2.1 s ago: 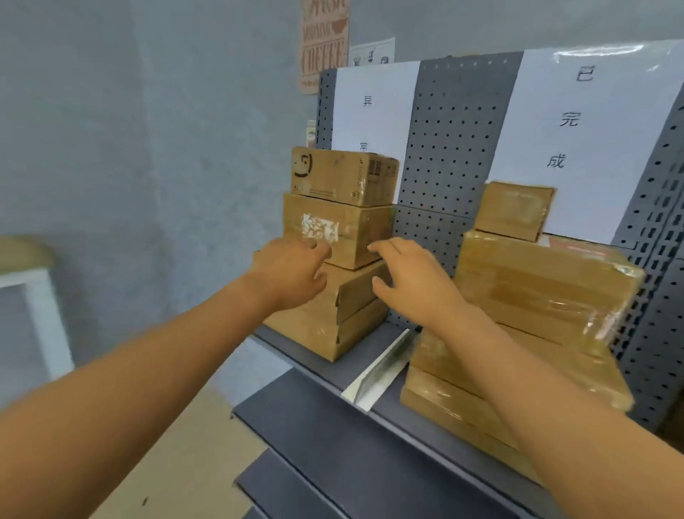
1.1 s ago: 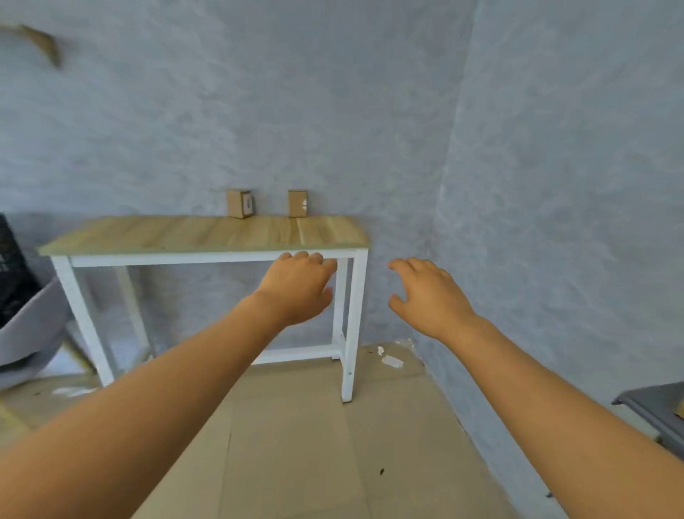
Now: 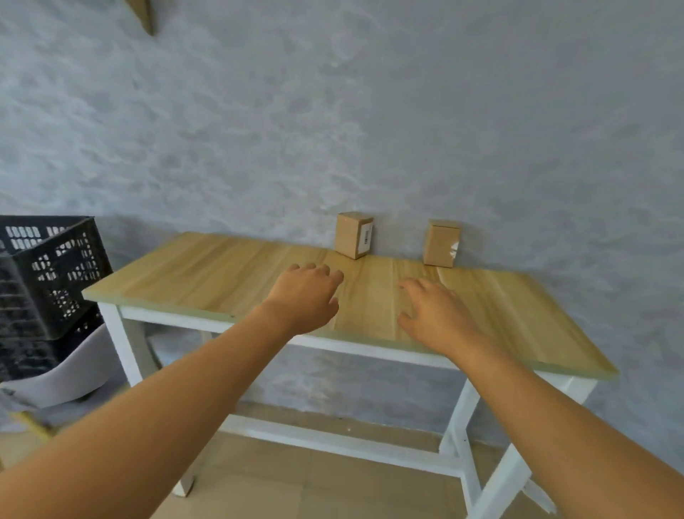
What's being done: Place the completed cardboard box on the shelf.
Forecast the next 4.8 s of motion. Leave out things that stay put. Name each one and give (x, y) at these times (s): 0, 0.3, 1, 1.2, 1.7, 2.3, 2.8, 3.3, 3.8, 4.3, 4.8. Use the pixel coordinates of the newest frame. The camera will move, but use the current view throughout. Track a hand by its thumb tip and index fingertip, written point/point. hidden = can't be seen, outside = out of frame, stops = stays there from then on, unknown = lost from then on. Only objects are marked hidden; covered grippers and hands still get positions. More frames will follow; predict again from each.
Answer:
small cardboard box with white shipping label: (354, 234) (354, 234) (354, 234) (352, 234) (354, 238) (343, 213) (332, 225) (327, 241) (328, 239) (321, 238) (324, 247)
left hand: (338, 293)/(337, 276) (331, 254)/(330, 242) (319, 228)/(319, 223) (315, 230)/(315, 226) (305, 233)/(306, 230) (321, 201)/(323, 217) (315, 211)/(319, 218) (309, 225)/(312, 232) (313, 230)/(312, 228) (315, 219)/(307, 221) (312, 221)/(312, 223)
right hand: (399, 312)/(399, 279) (375, 270)/(376, 248) (360, 229)/(367, 222) (351, 223)/(366, 214) (346, 232)/(369, 223) (344, 207)/(358, 201) (334, 205)/(346, 215) (319, 245)/(347, 217) (333, 234)/(340, 235) (322, 235)/(346, 238) (336, 231)/(332, 237)

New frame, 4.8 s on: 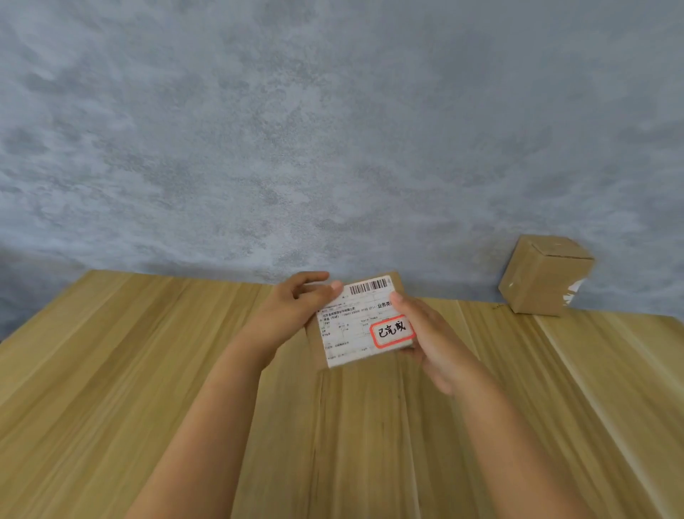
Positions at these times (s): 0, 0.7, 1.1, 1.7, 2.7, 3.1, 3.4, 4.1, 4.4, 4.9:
small cardboard box with white shipping label: (360, 321) (426, 292) (480, 317) outside hidden hidden hidden hidden hidden hidden
left hand: (340, 283)/(334, 276) (355, 278)/(349, 258) (401, 287)/(403, 259) (622, 481)/(621, 426) unknown
right hand: (387, 298)/(376, 302) (461, 280)/(445, 289) (534, 309)/(514, 313) outside unknown

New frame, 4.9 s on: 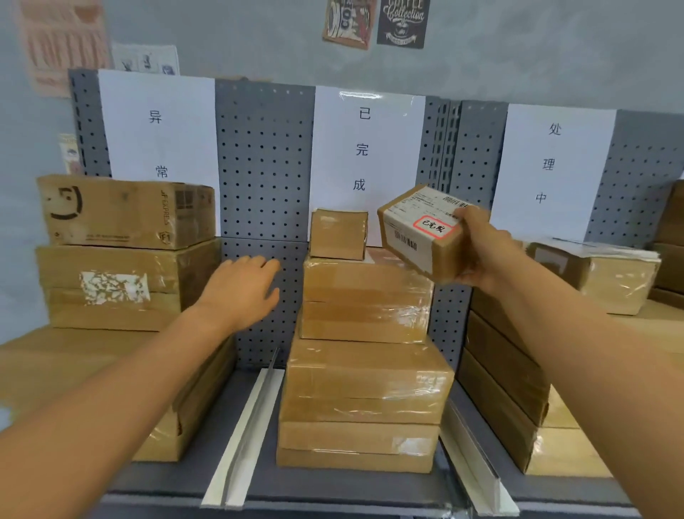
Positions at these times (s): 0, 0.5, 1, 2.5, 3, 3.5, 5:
small cardboard box with white shipping label: (430, 232) (397, 236) (396, 237) hidden hidden hidden hidden
right hand: (451, 214)/(460, 228) (436, 199)/(459, 236) (412, 195)/(432, 186) unknown

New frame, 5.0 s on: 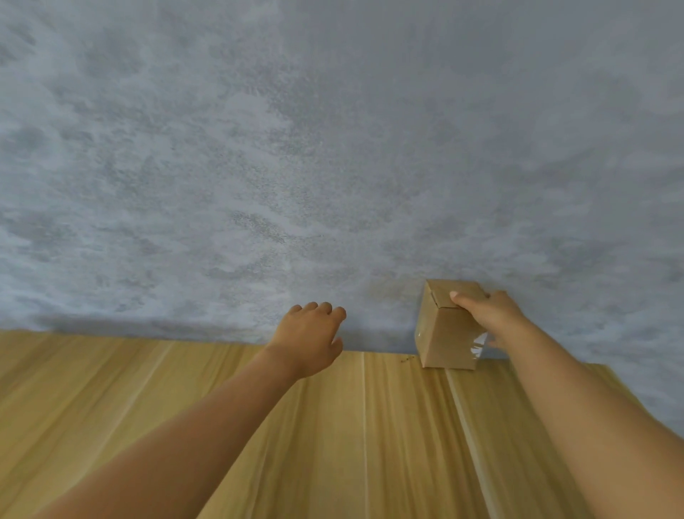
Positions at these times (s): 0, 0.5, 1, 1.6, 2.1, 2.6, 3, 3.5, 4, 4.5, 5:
small cardboard box with shipping label and torn sticker: (451, 324) (470, 360) (464, 346) (432, 327) (431, 354) (484, 354) (573, 439) hidden hidden hidden hidden
left hand: (343, 329)/(342, 313) (375, 325)/(376, 302) (398, 323)/(388, 315) (421, 318)/(412, 312) (426, 325)/(423, 328) (403, 334)/(401, 309) (463, 377)/(468, 347) outside unknown
right hand: (450, 292)/(484, 299) (500, 336)/(489, 359) (494, 348)/(485, 351) (448, 338)/(463, 322) (463, 336)/(449, 327) (532, 342)/(511, 346) (663, 451)/(613, 433) unknown

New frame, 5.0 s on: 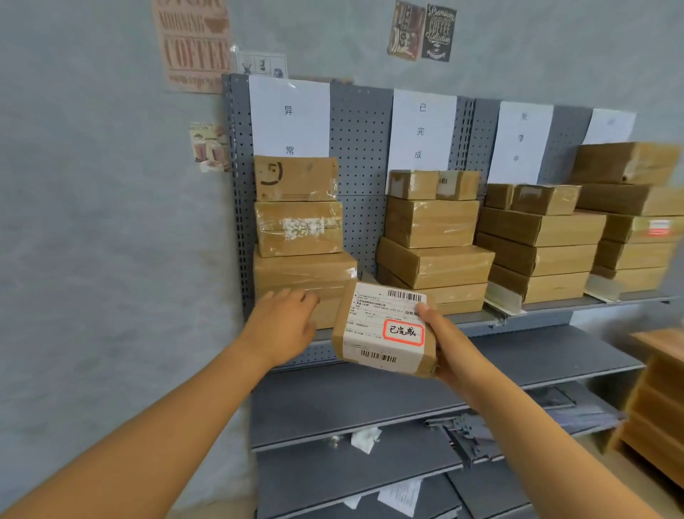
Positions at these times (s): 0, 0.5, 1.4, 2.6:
small cardboard box with shipping label and torn sticker: (385, 329) (490, 299) (456, 233) (445, 242)
left hand: (313, 318)/(313, 302) (425, 290)/(417, 279) (401, 246)/(393, 237) (403, 256)/(392, 246)
right hand: (415, 305)/(403, 315) (517, 277)/(497, 284) (472, 213)/(462, 226) (458, 220)/(453, 232)

